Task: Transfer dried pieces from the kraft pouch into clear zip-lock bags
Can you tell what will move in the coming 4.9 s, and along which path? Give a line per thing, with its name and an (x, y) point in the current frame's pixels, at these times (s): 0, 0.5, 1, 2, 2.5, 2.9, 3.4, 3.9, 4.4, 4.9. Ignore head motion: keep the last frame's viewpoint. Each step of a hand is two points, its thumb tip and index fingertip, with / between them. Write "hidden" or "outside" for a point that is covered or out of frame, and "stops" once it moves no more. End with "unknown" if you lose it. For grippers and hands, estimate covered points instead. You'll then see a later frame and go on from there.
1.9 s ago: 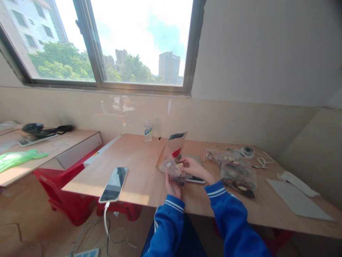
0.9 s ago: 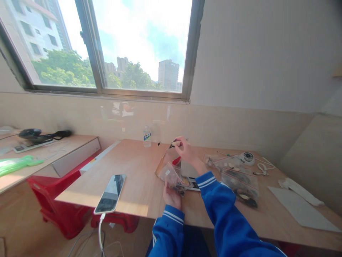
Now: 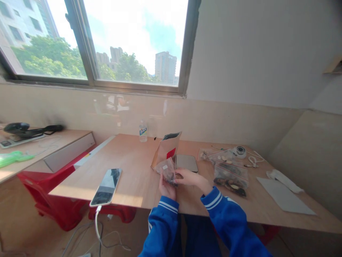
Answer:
dark dried slices: hidden hidden hidden hidden hidden hidden (180, 168) (180, 135) (168, 145) (171, 133)
left hand: (163, 172)/(165, 165) (163, 172)/(167, 166) (165, 174)/(170, 168) (165, 173)/(168, 167) (165, 175)/(169, 169) (165, 173)/(170, 168) (166, 172)/(172, 167) stops
right hand: (175, 181)/(170, 176) (176, 183)/(172, 180) (172, 183)/(166, 180) (174, 178)/(167, 175) (169, 180)/(163, 176) (171, 182)/(167, 175) (178, 171)/(175, 169) (176, 138)/(176, 136) (170, 147)/(169, 147) (173, 136)/(172, 136)

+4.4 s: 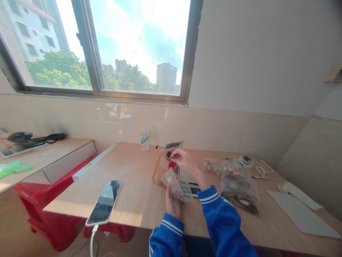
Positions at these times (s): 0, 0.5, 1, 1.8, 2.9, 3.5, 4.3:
clear zip-lock bag with white label: (175, 186) (176, 187) (175, 188) (173, 193) (174, 188) (173, 183) (180, 180)
dark dried slices: (170, 156) (174, 143) hidden hidden hidden hidden hidden
left hand: (171, 186)/(175, 180) (171, 186)/(175, 182) (169, 187)/(172, 182) (167, 187)/(167, 179) (168, 185)/(175, 180) (168, 185)/(174, 177) (171, 185)/(179, 181)
right hand: (172, 159)/(172, 158) (176, 146)/(175, 146) (178, 152)/(170, 149) (174, 179)/(173, 178) (180, 144)/(175, 140) (183, 182)/(179, 179) (183, 179)/(180, 179)

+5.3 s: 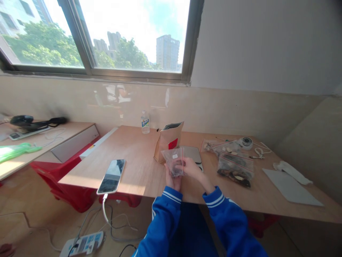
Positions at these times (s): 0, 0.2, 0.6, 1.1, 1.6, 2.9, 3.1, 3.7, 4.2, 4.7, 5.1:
clear zip-lock bag with white label: (174, 161) (172, 162) (174, 162) (174, 163) (172, 163) (174, 167) (174, 167) (175, 169) (174, 165) (178, 163) (178, 167)
dark dried slices: hidden (178, 163) (189, 120) (176, 123) hidden hidden hidden hidden hidden hidden hidden
right hand: (177, 167)/(173, 163) (177, 166)/(172, 163) (184, 122)/(183, 118) (174, 123)/(173, 121) (172, 127)/(167, 124) (172, 181)/(168, 173) (172, 175)/(169, 174) (174, 182)/(169, 176) (172, 174)/(171, 176) (175, 169)/(177, 175) (173, 175)/(174, 177)

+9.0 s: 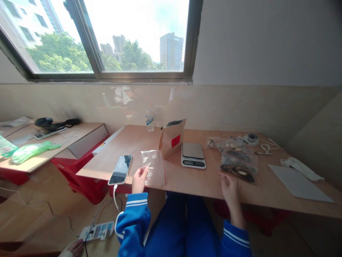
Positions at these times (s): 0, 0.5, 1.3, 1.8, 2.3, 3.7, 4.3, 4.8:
clear zip-lock bag of dark and tan slices: (238, 163) (238, 163) (235, 161) (195, 171) (191, 169) (191, 155) (178, 149) (172, 151)
left hand: (149, 166)/(148, 168) (152, 170)/(147, 161) (165, 167)/(167, 160) (184, 170)/(180, 167) (182, 168)/(180, 172) (175, 159)/(180, 166) (172, 151)/(180, 151) (170, 152)/(178, 151)
right hand: (222, 174)/(218, 174) (227, 170)/(236, 164) (238, 166)/(239, 162) (201, 165)/(197, 167) (198, 166)/(203, 163) (206, 151)/(205, 153) (189, 141)/(187, 136) (177, 157)/(173, 152)

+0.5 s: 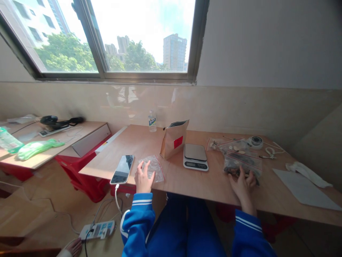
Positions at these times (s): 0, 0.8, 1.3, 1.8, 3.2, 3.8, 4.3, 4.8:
clear zip-lock bag of dark and tan slices: (242, 166) (239, 164) (198, 174) (194, 172) (194, 158) (181, 151) (175, 153) (172, 152)
left hand: (153, 171)/(149, 162) (167, 169)/(169, 161) (186, 173)/(183, 169) (184, 170)/(182, 175) (178, 160)/(182, 168) (174, 153)/(183, 153) (172, 154)/(180, 153) (168, 152)/(176, 150)
right hand: (230, 173)/(239, 167) (243, 170)/(243, 166) (204, 168)/(199, 169) (201, 169)/(206, 166) (209, 154)/(208, 156) (192, 143)/(190, 138) (180, 159)/(175, 154) (175, 158)/(173, 155)

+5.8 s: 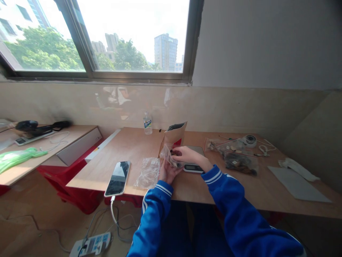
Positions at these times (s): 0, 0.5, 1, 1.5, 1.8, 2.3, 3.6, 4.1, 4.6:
clear zip-lock bag of dark and tan slices: (169, 157) (171, 157) (171, 159) (172, 157) (173, 157) (174, 158) (173, 158) (173, 158) (178, 160)
tan and dark dried slices: hidden hidden hidden (177, 149) (189, 126) (173, 127) (174, 128) hidden hidden
left hand: (166, 157)/(173, 154) (168, 157)/(176, 155) (169, 159)/(175, 156) (168, 157)/(174, 154) (168, 157)/(172, 153) (167, 158)/(173, 154) (167, 157)/(172, 153) (169, 158)/(175, 155) (172, 161)/(179, 155)
right hand: (172, 158)/(171, 157) (175, 158)/(173, 158) (169, 160)/(165, 152) (177, 152)/(174, 147) (189, 126)/(187, 120) (174, 127)/(171, 122) (176, 128)/(174, 124) (182, 157)/(176, 159) (182, 173)/(173, 162)

